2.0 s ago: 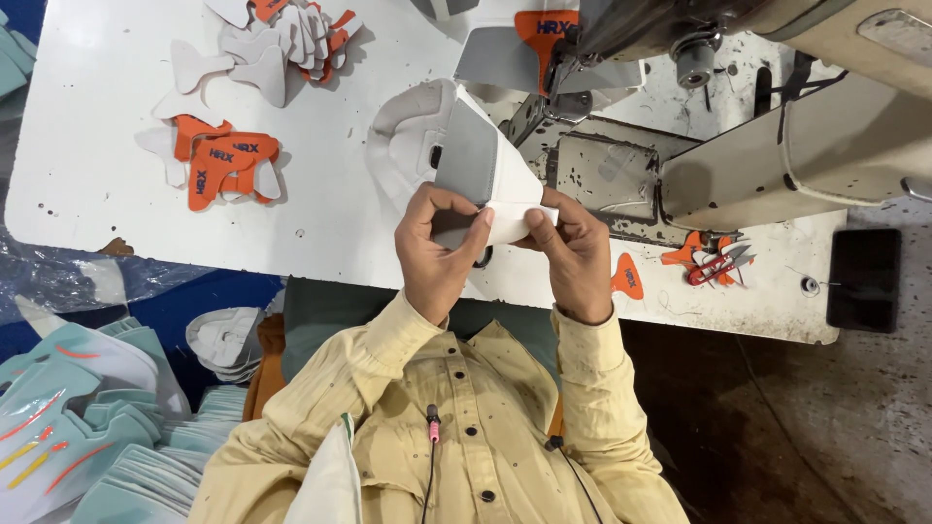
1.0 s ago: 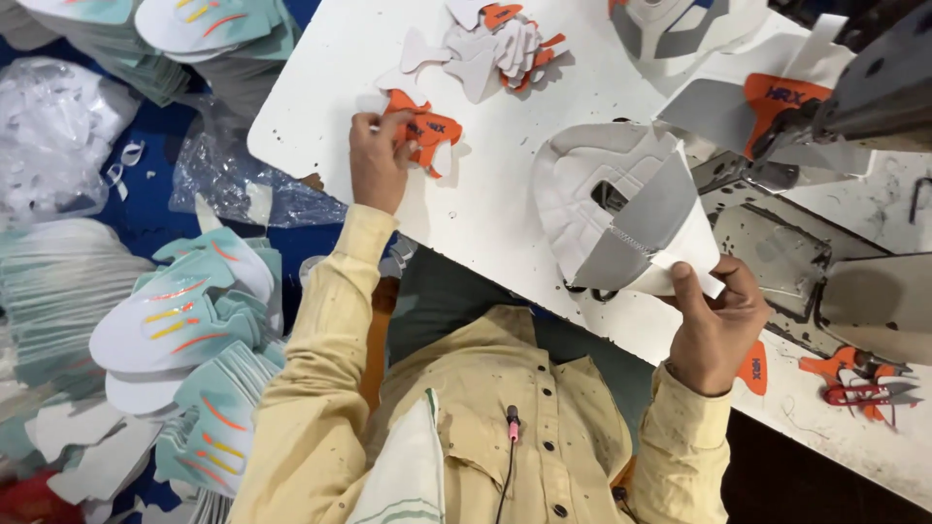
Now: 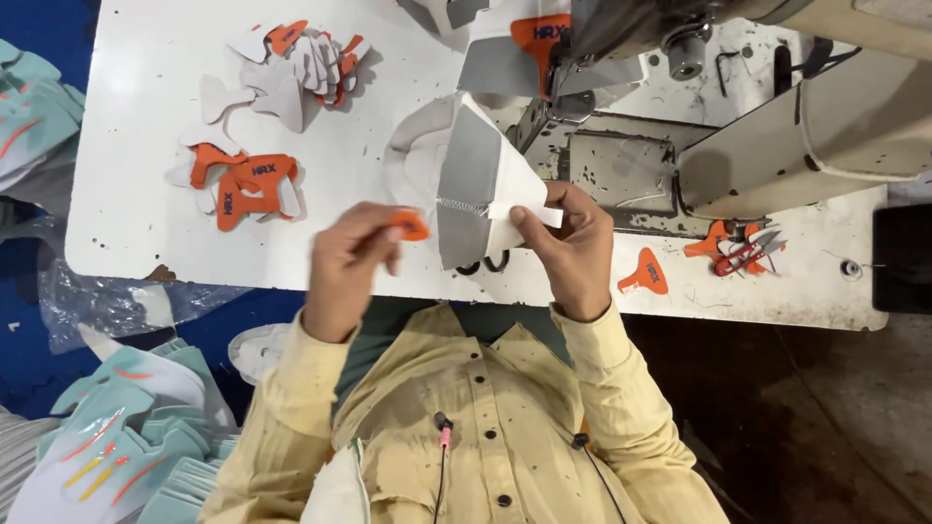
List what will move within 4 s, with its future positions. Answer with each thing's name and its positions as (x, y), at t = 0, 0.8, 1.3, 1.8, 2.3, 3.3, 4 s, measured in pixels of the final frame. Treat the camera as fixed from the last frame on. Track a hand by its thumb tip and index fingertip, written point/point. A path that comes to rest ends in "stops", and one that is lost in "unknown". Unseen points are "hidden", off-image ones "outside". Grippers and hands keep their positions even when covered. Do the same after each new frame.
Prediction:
white and grey shoe upper: (466, 178) (458, 173) (455, 169) (458, 174) (486, 241) (546, 145) (541, 130)
orange HRX patch: (409, 226) (471, 211) (467, 212) (471, 215) (482, 274) (562, 120) (551, 102)
left hand: (396, 230)/(401, 212) (480, 211)/(473, 196) (482, 212)/(471, 196) (484, 227)/(466, 200) (494, 289)/(491, 232) (536, 143)/(532, 76) (532, 119)/(527, 52)
right hand: (516, 212)/(520, 202) (514, 214)/(521, 204) (514, 216)/(522, 203) (508, 226)/(527, 203) (556, 265)/(574, 207) (609, 174)/(568, 121) (600, 163)/(566, 106)

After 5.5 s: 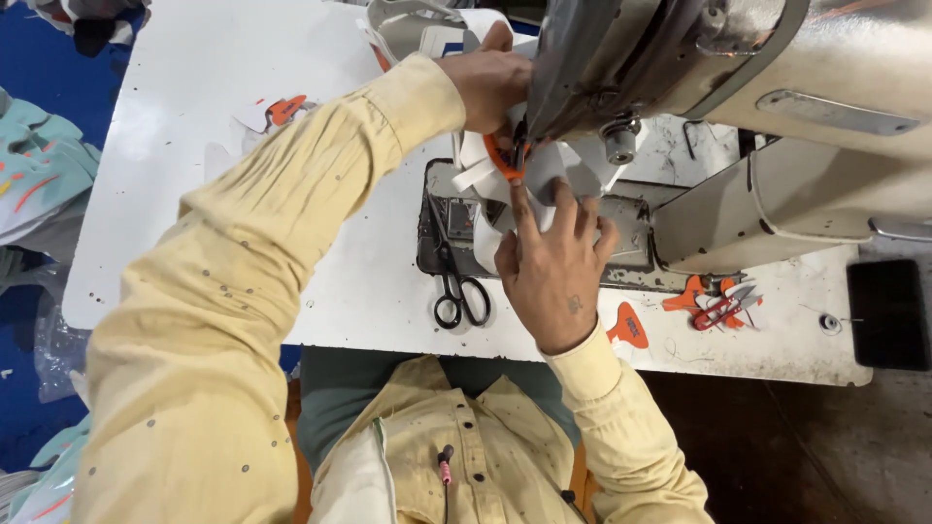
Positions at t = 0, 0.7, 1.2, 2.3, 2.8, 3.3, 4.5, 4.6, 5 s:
white and grey shoe upper: (532, 182) (503, 182) (513, 203) (510, 194) (513, 201) (513, 201) (502, 185) (503, 188) (506, 196)
orange HRX patch: (505, 160) (500, 147) (504, 185) (503, 175) (507, 180) (507, 180) (500, 148) (494, 147) (493, 150)
white and grey shoe upper with orange patch: (488, 51) (503, 67) (438, 147) (412, 176) (410, 184) (386, 185) hidden hidden hidden
black scissors: (454, 284) (454, 284) (454, 284) (454, 323) (446, 322) (446, 298) (472, 329) stops
left hand: (498, 137)/(551, 104) (489, 155)/(488, 102) (504, 213)/(467, 175) (503, 198)/(464, 187) (421, 212)/(405, 194) (379, 197)/(365, 187) (514, 167)/(500, 151) (511, 165)/(494, 148) (501, 180)/(463, 156)
right hand: (515, 239)/(520, 180) (583, 219)/(543, 171) (580, 160)/(575, 138) (451, 323)/(456, 299) (457, 344)/(463, 333) (448, 297)/(463, 295) (529, 237)/(532, 203) (544, 230)/(539, 195) (555, 223)/(547, 189)

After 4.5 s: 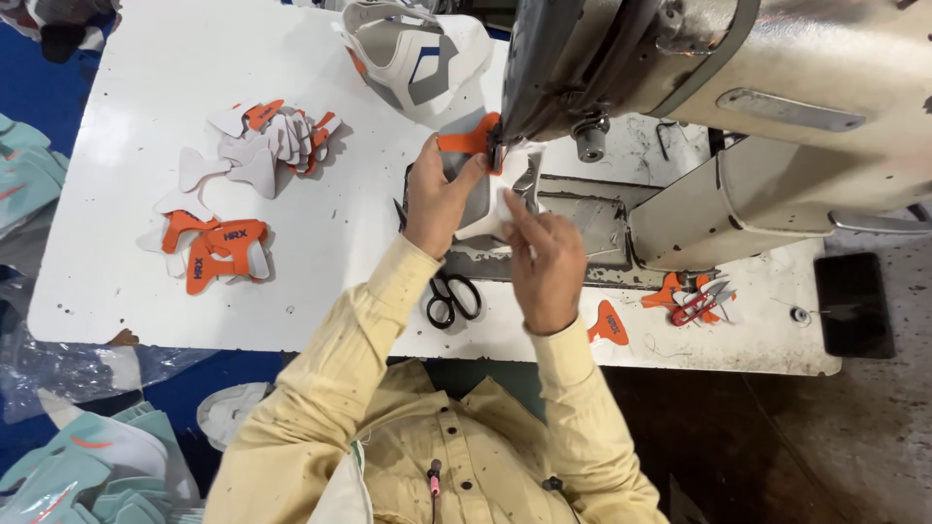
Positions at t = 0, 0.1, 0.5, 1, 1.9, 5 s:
white and grey shoe upper: (481, 178) (482, 180) (485, 188) (476, 184) (484, 193) (525, 118)
orange HRX patch: (478, 140) (471, 139) (471, 143) (460, 151) (484, 189) (505, 145)
left hand: (491, 157)/(477, 143) (488, 156)/(471, 140) (480, 171)/(442, 150) (436, 175)/(438, 152) (486, 243)/(488, 208) (439, 194)/(422, 168)
right hand: (507, 225)/(509, 192) (521, 219)/(515, 183) (533, 211)/(524, 178) (525, 218)/(524, 178) (549, 181)/(526, 176) outside

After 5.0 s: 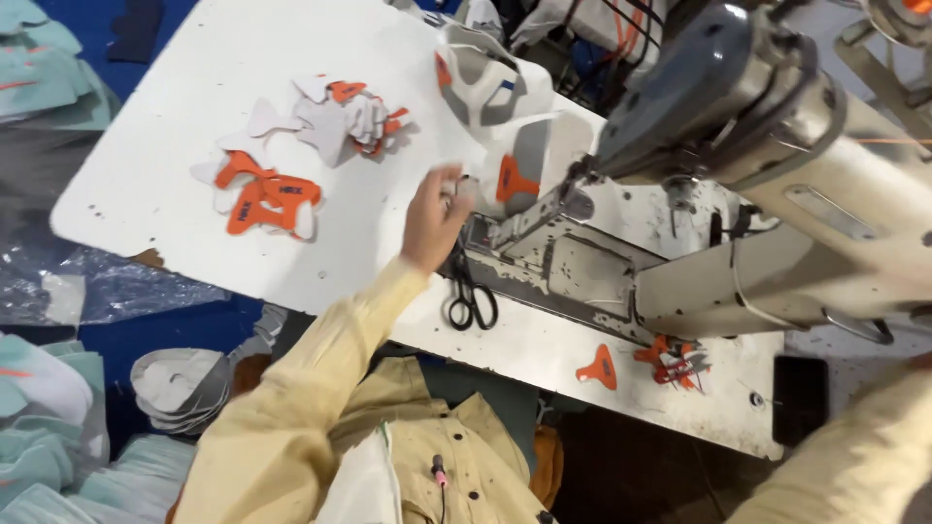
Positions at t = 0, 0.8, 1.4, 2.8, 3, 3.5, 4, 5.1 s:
large stack of grey shoe uppers: (179, 389) (179, 389) (74, 415) (173, 373) (141, 372) outside outside (135, 16)
left hand: (468, 198)/(460, 171) (205, 480)/(192, 497) (220, 408)/(192, 401) (259, 364)/(223, 361) (232, 382)/(189, 370) outside (87, 260)/(42, 206) (149, 20)/outside
right hand: (897, 372)/outside (638, 255)/(654, 238) (100, 311)/(16, 276) (169, 374)/(120, 358) (145, 357)/(64, 333) (51, 298)/(43, 244) (52, 166)/(75, 102) (297, 57)/outside

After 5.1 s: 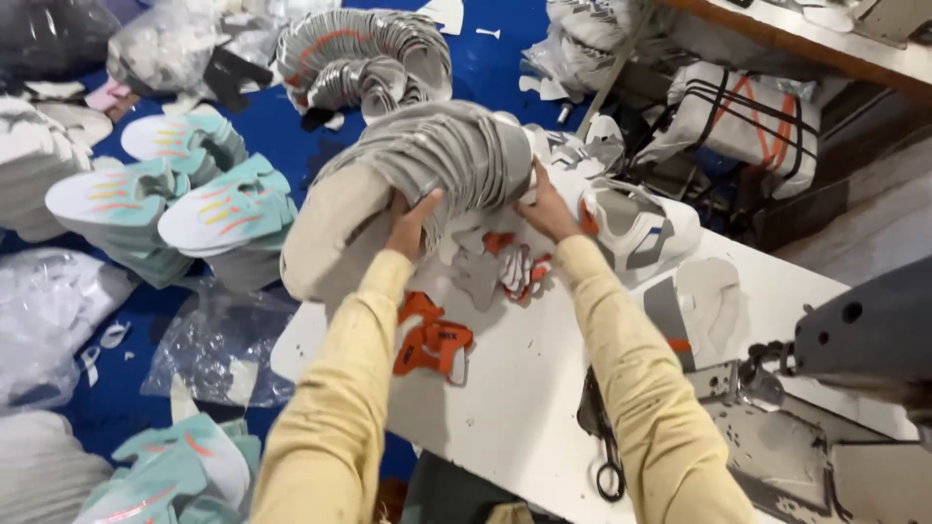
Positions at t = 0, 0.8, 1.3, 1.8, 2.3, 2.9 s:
large stack of grey shoe uppers: (408, 178) (574, 332) (574, 332) (574, 332) (574, 332) (342, 205)
small stack of grey shoe uppers: (395, 407) (395, 407) (413, 409) (424, 408) (252, 444) hidden
left hand: (430, 188)/(422, 166) (377, 489)/(381, 491) (457, 421)/(431, 416) (447, 434)/(437, 432) (306, 484)/(305, 470) (381, 259)/(359, 247)
right hand: (514, 204)/(536, 152) (296, 399)/(242, 376) (342, 444)/(330, 415) (337, 472)/(311, 446) (266, 451)/(228, 413) outside

